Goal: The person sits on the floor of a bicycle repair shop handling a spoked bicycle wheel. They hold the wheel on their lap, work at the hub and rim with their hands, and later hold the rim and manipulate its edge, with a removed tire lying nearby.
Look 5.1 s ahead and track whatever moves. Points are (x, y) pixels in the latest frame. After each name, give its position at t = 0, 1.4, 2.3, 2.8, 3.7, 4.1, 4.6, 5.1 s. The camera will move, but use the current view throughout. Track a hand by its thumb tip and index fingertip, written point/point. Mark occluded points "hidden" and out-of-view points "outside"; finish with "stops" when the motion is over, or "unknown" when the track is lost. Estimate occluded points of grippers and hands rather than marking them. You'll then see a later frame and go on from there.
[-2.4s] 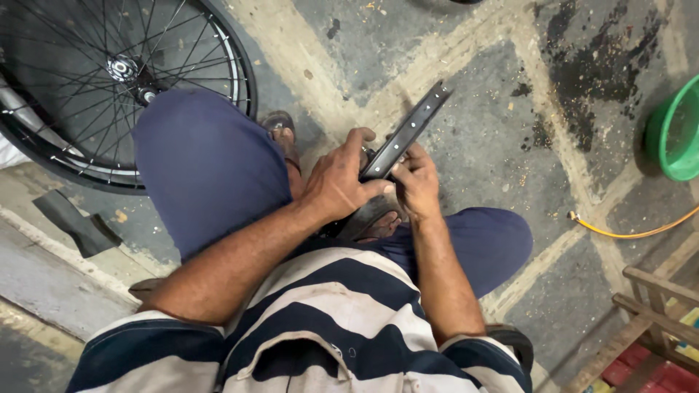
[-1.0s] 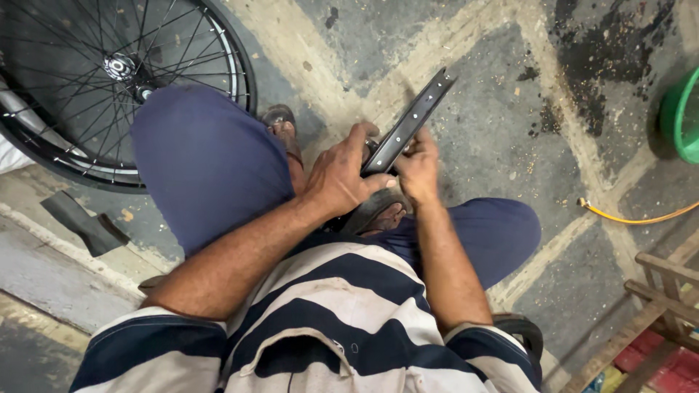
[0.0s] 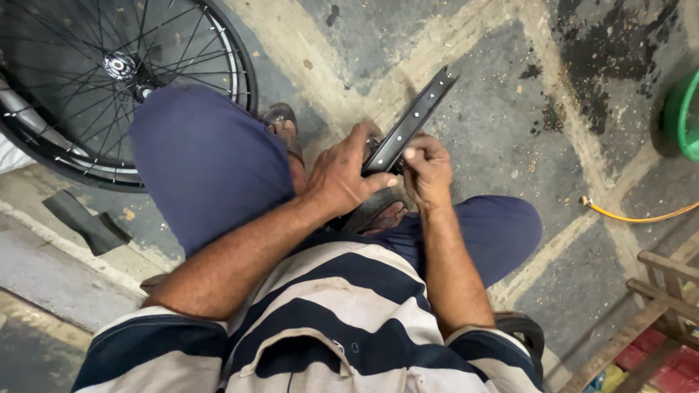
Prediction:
left hand: (392, 180)/(374, 131) (384, 180)/(392, 135) (382, 175)/(369, 141) (381, 173)/(365, 140) (379, 176)/(363, 145) (381, 178)/(362, 147) (384, 175)/(365, 143) (386, 177)/(370, 146)
right hand: (404, 149)/(407, 143) (402, 137)/(389, 138) (381, 156)/(381, 132) (395, 152)/(394, 143) (377, 155)/(384, 136) (382, 156)/(387, 132) (393, 159)/(391, 140) (394, 161)/(384, 139)

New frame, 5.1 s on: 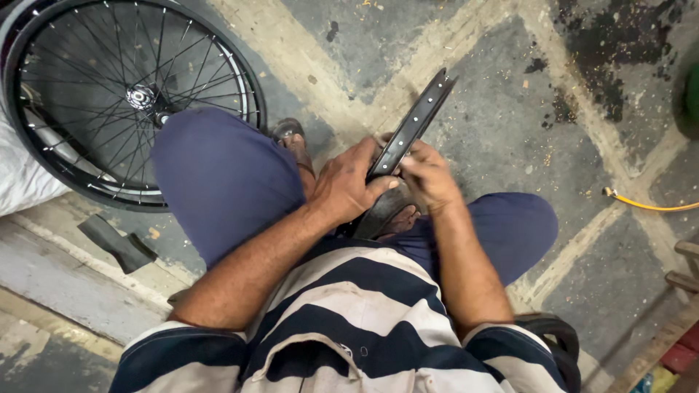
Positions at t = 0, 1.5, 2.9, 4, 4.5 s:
left hand: (395, 182)/(377, 153) (398, 184)/(377, 157) (398, 186)/(378, 157) (396, 185)/(378, 157) (412, 129)/(413, 106)
right hand: (403, 165)/(391, 145) (389, 159)/(387, 142) (402, 164)/(399, 144) (400, 167)/(410, 164) (409, 150)/(415, 142)

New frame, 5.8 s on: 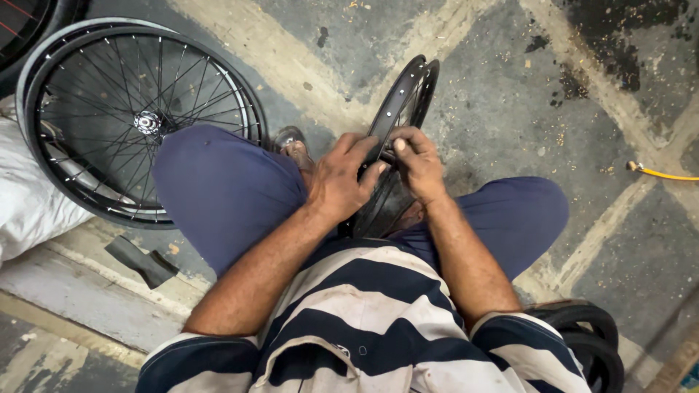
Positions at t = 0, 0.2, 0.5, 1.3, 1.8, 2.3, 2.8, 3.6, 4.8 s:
left hand: (383, 167)/(375, 138) (383, 168)/(375, 140) (382, 168)/(374, 140) (388, 166)/(359, 127) (393, 168)/(369, 151) (391, 168)/(371, 147) (394, 169)/(374, 142) (397, 174)/(379, 147) (394, 173)/(376, 149)
right hand: (398, 144)/(394, 137) (381, 153)/(391, 138) (393, 152)/(393, 141) (397, 148)/(399, 144) (399, 157)/(399, 138) (398, 160)/(395, 138) (399, 160)/(385, 143) (403, 166)/(389, 147) (402, 162)/(407, 148)

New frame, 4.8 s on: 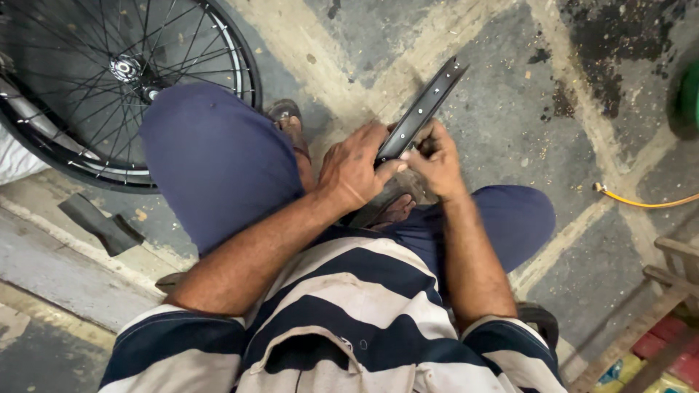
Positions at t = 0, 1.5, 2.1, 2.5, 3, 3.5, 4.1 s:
small metal spoke key: hidden hidden (383, 141) (387, 142) (398, 146) hidden hidden
left hand: (401, 166)/(385, 138) (387, 168)/(389, 128) (386, 162)/(389, 129) (386, 163)/(387, 129) (393, 163)/(373, 118) (394, 166)/(376, 128) (394, 167)/(379, 132)
right hand: (405, 155)/(413, 142) (387, 143)/(387, 137) (375, 149)/(375, 130) (378, 153)/(379, 135) (402, 148)/(400, 134) (387, 153)/(399, 134) (406, 149)/(406, 143)

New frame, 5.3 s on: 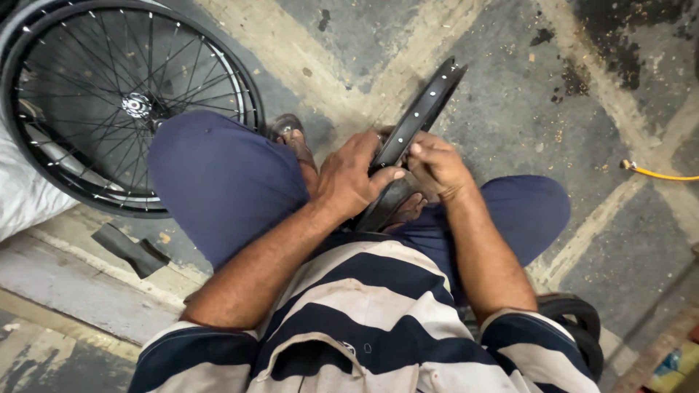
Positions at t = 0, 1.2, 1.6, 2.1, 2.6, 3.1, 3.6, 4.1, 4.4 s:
right hand: (406, 155)/(389, 144) (400, 163)/(402, 140) (398, 152)/(390, 130) (400, 146)/(402, 135) (412, 156)/(402, 136) (407, 155)/(412, 134) (417, 136)/(405, 127) (405, 155)/(413, 142) (417, 148)/(398, 133)

